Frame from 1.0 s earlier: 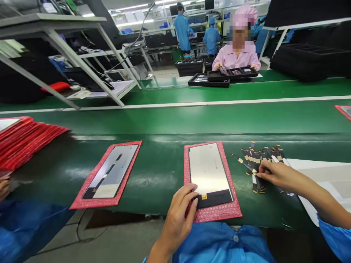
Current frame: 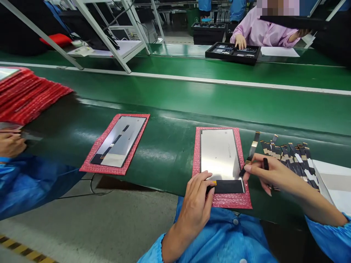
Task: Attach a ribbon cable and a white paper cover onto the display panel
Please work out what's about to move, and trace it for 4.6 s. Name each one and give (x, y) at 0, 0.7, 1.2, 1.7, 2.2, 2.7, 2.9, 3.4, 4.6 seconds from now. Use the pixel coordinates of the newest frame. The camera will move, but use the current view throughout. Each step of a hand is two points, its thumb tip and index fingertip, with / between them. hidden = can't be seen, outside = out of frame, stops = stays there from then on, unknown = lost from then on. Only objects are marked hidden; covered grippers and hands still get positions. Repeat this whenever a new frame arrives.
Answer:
black ribbon cable: (250, 155) (216, 160) stops
black tweezers: (267, 168) (229, 168) (229, 168) (228, 167) stops
left hand: (213, 191)/(215, 185) (209, 192)/(209, 182) (209, 192)/(209, 181) (209, 193)/(210, 181) (209, 192)/(209, 182) (209, 192)/(208, 181) (208, 192)/(209, 181) (209, 193)/(208, 181) (214, 204)/(215, 188)
right hand: (246, 168)/(246, 171) (214, 175)/(217, 176) (214, 174)/(216, 176) (213, 174)/(216, 175) (213, 174)/(214, 175) (212, 173)/(215, 176) stops

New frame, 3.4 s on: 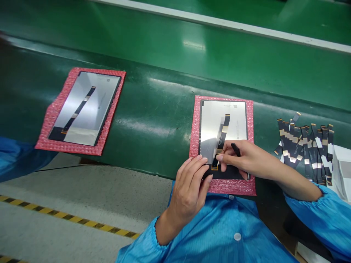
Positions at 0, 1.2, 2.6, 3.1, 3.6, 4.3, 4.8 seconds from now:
black ribbon cable: (222, 141) (222, 141) (233, 141) stops
black tweezers: (237, 152) (235, 152) outside outside outside outside outside
left hand: (210, 178)/(211, 167) (215, 189)/(217, 173) unknown
right hand: (217, 159)/(221, 161) (218, 159)/(221, 163) outside outside outside outside outside

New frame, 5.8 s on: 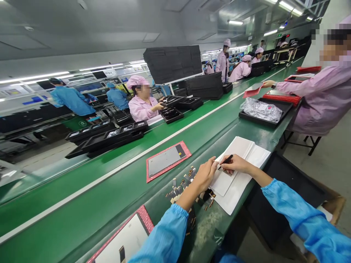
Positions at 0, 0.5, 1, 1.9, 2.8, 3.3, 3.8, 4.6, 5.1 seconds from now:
black tweezers: (225, 161) (242, 215) (216, 235) (176, 243) (174, 254) stops
white paper cover strip: hidden (217, 200) (181, 233) outside stops
left hand: (214, 166)/(217, 159) (212, 160)/(218, 164) (173, 239)/(169, 214) outside outside outside stops
right hand: (222, 167)/(220, 166) (234, 214)/(220, 214) (209, 241)/(196, 242) (169, 258)/(164, 255) outside outside stops

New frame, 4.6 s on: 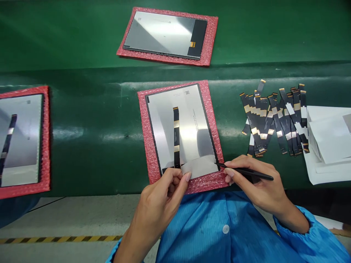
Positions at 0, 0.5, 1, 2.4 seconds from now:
right hand: (229, 172)/(225, 166) (229, 173)/(226, 166) (229, 173)/(226, 166) (227, 171)/(220, 155)

